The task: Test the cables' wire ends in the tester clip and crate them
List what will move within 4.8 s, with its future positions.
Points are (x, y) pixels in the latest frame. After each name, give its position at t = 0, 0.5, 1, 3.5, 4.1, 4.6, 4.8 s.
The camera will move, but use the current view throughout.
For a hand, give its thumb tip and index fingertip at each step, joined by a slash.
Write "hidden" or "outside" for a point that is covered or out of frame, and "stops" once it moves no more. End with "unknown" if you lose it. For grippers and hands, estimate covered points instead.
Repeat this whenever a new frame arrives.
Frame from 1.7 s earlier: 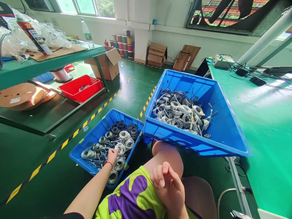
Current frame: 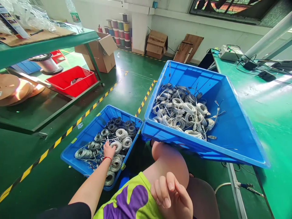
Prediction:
coiled white cable: hidden hidden hidden (234, 83) (202, 166) (140, 201) (192, 217)
left hand: (114, 144)/(110, 141) (120, 148)/(117, 142) (120, 148)/(118, 143) (246, 91)/(218, 89) (229, 139)/(188, 157) (145, 180)/(140, 177) outside
right hand: (174, 180)/(173, 195) (175, 179)/(173, 195) (174, 180)/(172, 195) (193, 188)/(175, 173) (144, 216)/(130, 210) outside/(113, 202) outside

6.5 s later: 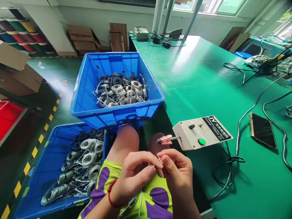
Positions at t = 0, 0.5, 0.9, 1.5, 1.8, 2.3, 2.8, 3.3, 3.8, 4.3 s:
coiled white cable: (131, 203) (133, 195) (130, 200) (135, 181) (137, 176) (136, 180) (137, 182) (138, 179) (140, 167) (147, 159)
left hand: (159, 168)/(165, 169) (158, 154)/(159, 157) (157, 153)/(156, 156) (153, 151)/(154, 155) (152, 149)/(154, 156) (156, 151)/(157, 159) (155, 152)/(155, 159) (158, 155)/(156, 157) (146, 142)/(146, 145) (152, 140)/(153, 142)
right hand: (161, 155)/(157, 156) (160, 157)/(157, 153) (153, 153)/(151, 150) (150, 152)/(150, 152) (149, 152)/(150, 150) (157, 151)/(154, 152) (151, 153)/(150, 151) (154, 154)/(155, 152) (170, 143)/(157, 151) (173, 136)/(162, 136)

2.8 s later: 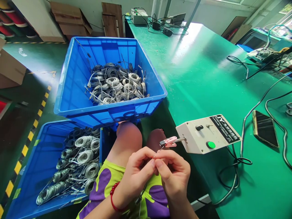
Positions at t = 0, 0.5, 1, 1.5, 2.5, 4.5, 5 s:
coiled white cable: (139, 197) (140, 195) (141, 175) (149, 166) (147, 179) (111, 195) (111, 172)
left hand: (160, 159)/(159, 166) (163, 163)/(160, 164) (148, 145)/(147, 148) (154, 142)/(155, 144) (156, 147)/(157, 149) (159, 163)/(160, 169) (153, 148)/(152, 153)
right hand: (154, 159)/(153, 157) (159, 163)/(160, 161) (175, 146)/(160, 155) (178, 138)/(165, 137) (162, 140)/(152, 139) unknown

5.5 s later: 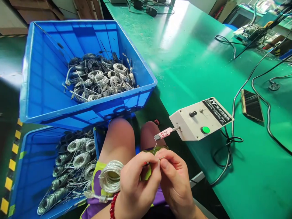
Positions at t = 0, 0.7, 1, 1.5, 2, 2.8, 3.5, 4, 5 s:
coiled white cable: (112, 176) (122, 173) (114, 173) (108, 176) (107, 176) (107, 176) (116, 165) (118, 162) (115, 169)
left hand: (154, 162)/(158, 163) (160, 172)/(170, 173) (150, 159)/(159, 158) (146, 157)/(153, 153) (145, 158)/(154, 154) (145, 153)/(148, 152) (148, 141)/(151, 140) (151, 140)/(154, 138) (148, 144)/(151, 141)
right hand: (161, 159)/(157, 159) (162, 153)/(160, 158) (161, 158)/(157, 156) (147, 155)/(143, 153) (148, 154)/(146, 154) (149, 153)/(149, 154) (171, 132)/(161, 135) (170, 133)/(162, 131) (160, 137)/(158, 148)

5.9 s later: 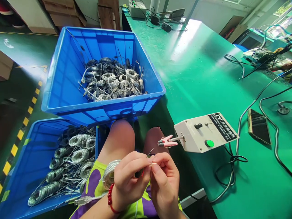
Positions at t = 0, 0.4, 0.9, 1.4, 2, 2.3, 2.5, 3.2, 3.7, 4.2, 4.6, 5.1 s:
coiled white cable: (111, 175) (111, 174) (109, 175) (109, 175) (111, 173) (113, 172) (113, 172) (117, 165) (119, 160) (119, 162) (117, 166) (112, 172)
left hand: (149, 164)/(153, 163) (148, 177)/(157, 175) (146, 160)/(153, 160) (145, 158)/(150, 156) (148, 159)/(153, 160) (150, 159)/(155, 161) (150, 159)/(155, 161) (149, 147)/(153, 150) (153, 144)/(156, 145) (154, 145)/(157, 146) (153, 148)/(157, 148) (150, 156)/(153, 156)
right hand: (153, 162)/(152, 163) (153, 159)/(152, 161) (151, 163)/(153, 157) (148, 159)/(149, 159) (154, 158)/(153, 159) (156, 159)/(156, 159) (155, 160)/(157, 159) (179, 142)/(161, 136) (176, 142)/(163, 137) (178, 143)/(161, 136) (164, 139)/(156, 150) (153, 160)/(152, 157)

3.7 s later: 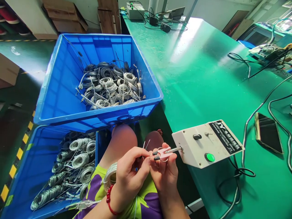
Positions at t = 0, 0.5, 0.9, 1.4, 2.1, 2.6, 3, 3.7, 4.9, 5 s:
coiled white cable: (110, 176) (111, 178) (108, 182) (103, 188) (103, 188) (104, 185) (103, 185) (103, 186) (107, 179) (109, 179)
left hand: (149, 157)/(151, 158) (149, 157)/(153, 159) (148, 160)/(152, 161) (145, 170)/(147, 171) (144, 177)/(152, 180) (144, 170)/(149, 172) (144, 173)/(150, 176) (145, 174)/(149, 178) (148, 158)/(151, 158) (148, 157)/(152, 158)
right hand: (174, 153)/(161, 146) (176, 155)/(158, 145) (162, 149)/(153, 161) (148, 174)/(148, 169) (153, 162)/(151, 162) (148, 171)/(148, 167) (147, 175)/(147, 172) (151, 173)/(151, 171) (174, 151)/(165, 144) (174, 151)/(166, 144)

